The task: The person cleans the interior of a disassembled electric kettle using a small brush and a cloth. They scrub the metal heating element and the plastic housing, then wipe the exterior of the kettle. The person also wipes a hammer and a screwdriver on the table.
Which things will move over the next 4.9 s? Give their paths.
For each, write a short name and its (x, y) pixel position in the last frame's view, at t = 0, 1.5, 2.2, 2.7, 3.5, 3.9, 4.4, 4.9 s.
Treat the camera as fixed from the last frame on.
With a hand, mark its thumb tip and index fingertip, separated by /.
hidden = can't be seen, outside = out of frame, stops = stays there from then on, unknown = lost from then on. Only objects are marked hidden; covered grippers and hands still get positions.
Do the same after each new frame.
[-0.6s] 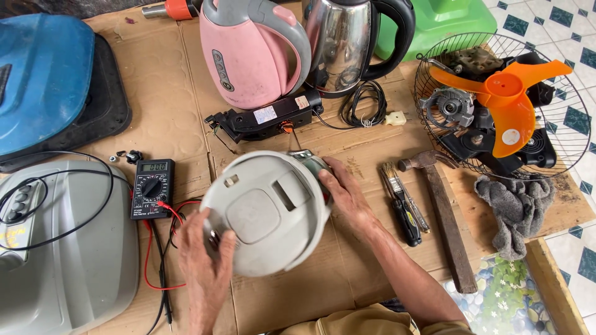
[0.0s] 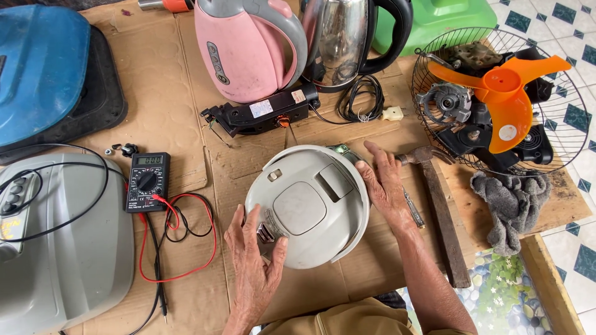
light gray rice cooker: (306, 206) (308, 210) (321, 203) (325, 198) stops
left hand: (282, 240)/(256, 207) (264, 189)/(259, 168) (264, 194)/(267, 190) (263, 197)/(266, 192) (258, 204)/(268, 193) stops
right hand: (362, 164)/(365, 144) (368, 209)/(381, 184) (350, 158)/(357, 136) (394, 162)/(400, 147) (409, 208)/(419, 204) (410, 213)/(422, 212) (406, 224)/(413, 218) (400, 223)/(417, 221)

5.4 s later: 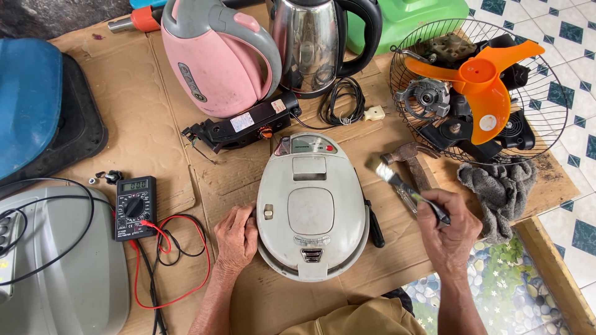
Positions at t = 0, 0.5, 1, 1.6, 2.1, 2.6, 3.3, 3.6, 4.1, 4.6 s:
small black-handled paintbrush: (408, 191) (364, 154) (346, 130) (359, 129) (379, 137) (401, 135) (366, 143) (300, 141) (300, 136) (396, 138)
right hand: (422, 201)/(427, 196) (383, 162)/(384, 154) (356, 116)/(355, 114) (369, 111)/(369, 116) (393, 119)/(391, 121) (407, 120)/(409, 123) (377, 130)/(378, 133) (308, 129)/(306, 132) (306, 116)/(308, 124) (408, 124)/(408, 129)

